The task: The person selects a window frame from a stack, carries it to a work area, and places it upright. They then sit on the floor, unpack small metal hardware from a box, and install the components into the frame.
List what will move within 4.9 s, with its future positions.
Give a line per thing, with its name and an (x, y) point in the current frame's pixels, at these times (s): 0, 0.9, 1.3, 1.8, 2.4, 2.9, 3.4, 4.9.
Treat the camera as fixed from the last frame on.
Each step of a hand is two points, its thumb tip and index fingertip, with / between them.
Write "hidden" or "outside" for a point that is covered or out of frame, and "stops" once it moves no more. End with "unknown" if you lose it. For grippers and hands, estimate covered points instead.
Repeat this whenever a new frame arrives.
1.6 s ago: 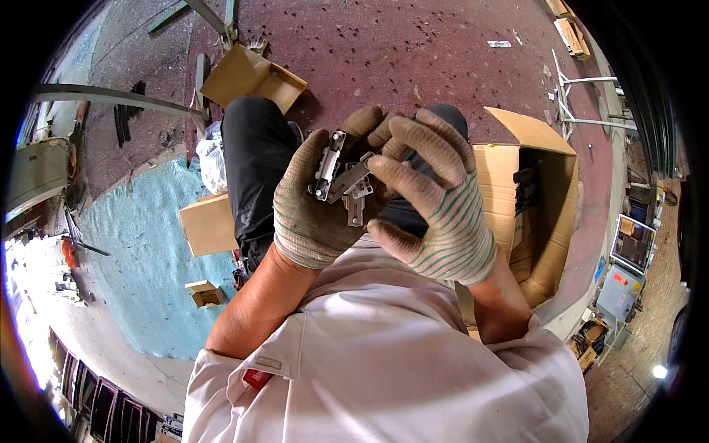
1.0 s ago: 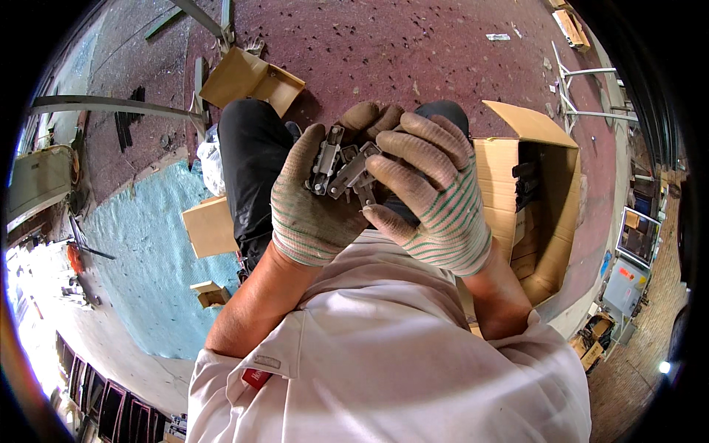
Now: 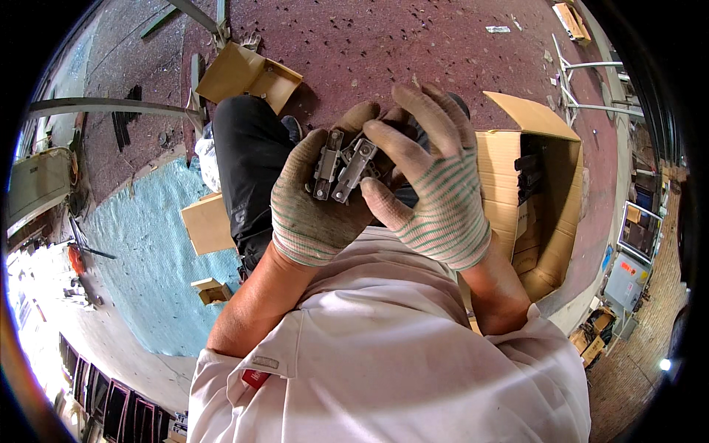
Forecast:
silver metal hinge arm: (353, 171) (355, 173) (394, 130) (443, 169) hidden hidden (415, 193) (387, 188)
flat metal hinge plate: (358, 178) (353, 164) (355, 170) (355, 168) (357, 170) (352, 170) (351, 169) (341, 159)
small perforated metal plate: hidden (360, 163) (361, 165) (361, 163) (373, 165) (383, 168) (379, 176) hidden
left hand: (315, 133)/(366, 103) (320, 136)/(369, 110) (306, 128)/(362, 103) (303, 129)/(364, 103) (315, 135)/(369, 111) (304, 131)/(364, 105) (302, 132)/(359, 107) (291, 123)/(321, 127)
right hand: (376, 181)/(380, 134) (372, 175)/(386, 160) (430, 140)/(439, 115) (476, 130)/(445, 117) (375, 176)/(376, 151) (386, 175)/(396, 169) (387, 184)/(397, 170) (362, 173)/(377, 167)

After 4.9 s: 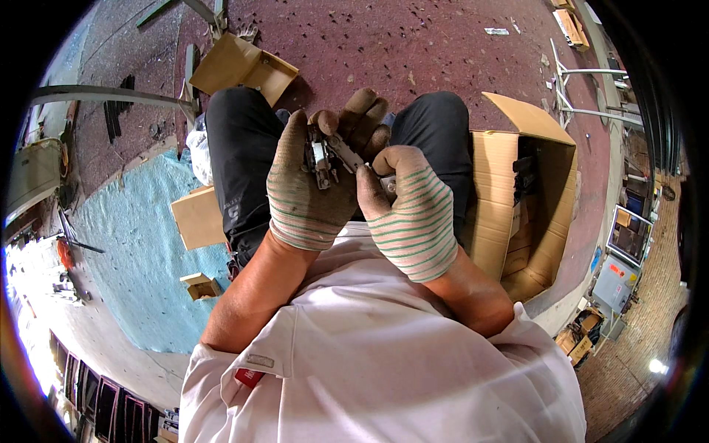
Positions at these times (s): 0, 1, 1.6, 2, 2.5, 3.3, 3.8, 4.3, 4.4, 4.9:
silver metal hinge arm: (390, 185) (430, 186) (434, 179) (437, 174) (435, 174) (440, 171) (424, 176) hidden hidden hidden
flat metal hinge plate: (346, 154) (371, 159) (371, 179) (379, 186) (385, 185) (390, 184) (381, 176) hidden hidden hidden
small perforated metal plate: hidden hidden (402, 182) (394, 175) (391, 169) (393, 166) (386, 170) hidden hidden hidden
left hand: (294, 114)/(327, 120) (329, 127)/(355, 150) (351, 146)/(355, 161) (360, 152)/(363, 165) (367, 151)/(369, 169) (371, 147)/(373, 164) stops
right hand: (366, 168)/(381, 163) (395, 175)/(412, 167) (408, 173)/(402, 164) (404, 173)/(400, 157) (400, 170)/(399, 151) (405, 169)/(402, 151) (398, 171)/(396, 156) (394, 174)/(392, 157) (394, 174)/(390, 156) (391, 168)/(395, 156)

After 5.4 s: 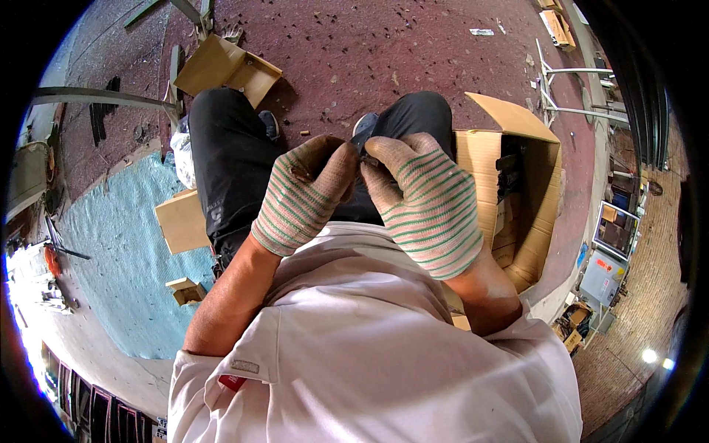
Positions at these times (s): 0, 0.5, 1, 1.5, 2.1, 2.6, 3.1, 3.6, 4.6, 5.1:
flat metal hinge plate: hidden hidden (362, 176) (360, 181) (360, 176) (358, 176) (370, 176) (378, 170) (633, 167) (632, 160)
left hand: (353, 148)/(357, 163) (350, 157)/(358, 169) (349, 167)/(359, 180) (357, 182)/(358, 181) (352, 174)/(354, 172) (351, 175)/(354, 173) (334, 155)/(343, 173) (342, 151)/(350, 177) (359, 70)/(365, 96) unknown
right hand: (374, 168)/(377, 148) (370, 179)/(378, 174) (372, 181)/(376, 186) (373, 182)/(373, 193) (377, 181)/(374, 193) (373, 183)/(372, 187) (376, 201)/(374, 153) (375, 182)/(388, 162) (636, 176)/(635, 170) (638, 172)/(631, 162)

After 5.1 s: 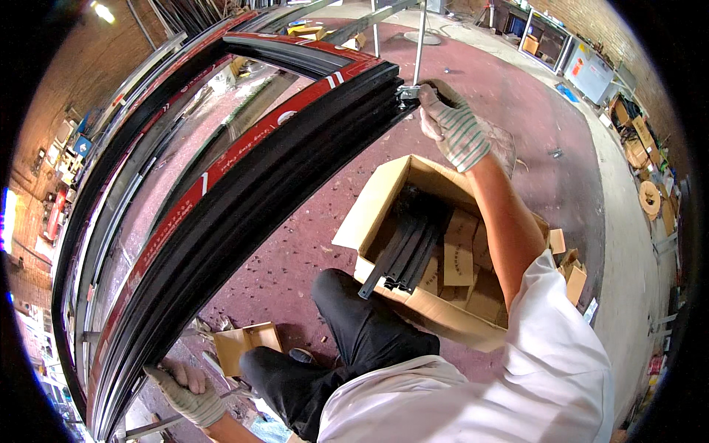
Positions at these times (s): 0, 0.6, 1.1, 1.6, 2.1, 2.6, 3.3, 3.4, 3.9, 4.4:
flat metal hinge plate: (410, 93) (415, 133) (366, 250) (369, 257) (363, 257) (369, 252) (362, 256) (362, 253) (355, 259) (355, 263)
black window frame with red film: (205, 138) (134, 250) (153, 257) (187, 214) (179, 219) (175, 230) stops
left hand: (152, 370)/(162, 356) (137, 375)/(153, 383) (130, 402)/(130, 392) (133, 401)/(132, 390) (144, 395)/(151, 383) (168, 384)/(181, 366) (179, 374)/(193, 354) stops
right hand: (424, 87)/(416, 94) (429, 128)/(417, 127) (375, 249)/(380, 227) (379, 255)/(379, 236) (375, 254)/(373, 237) (378, 249)/(377, 230) (375, 255)/(374, 238) (375, 253)/(375, 235) (371, 258)/(366, 243) (373, 256)/(357, 237)

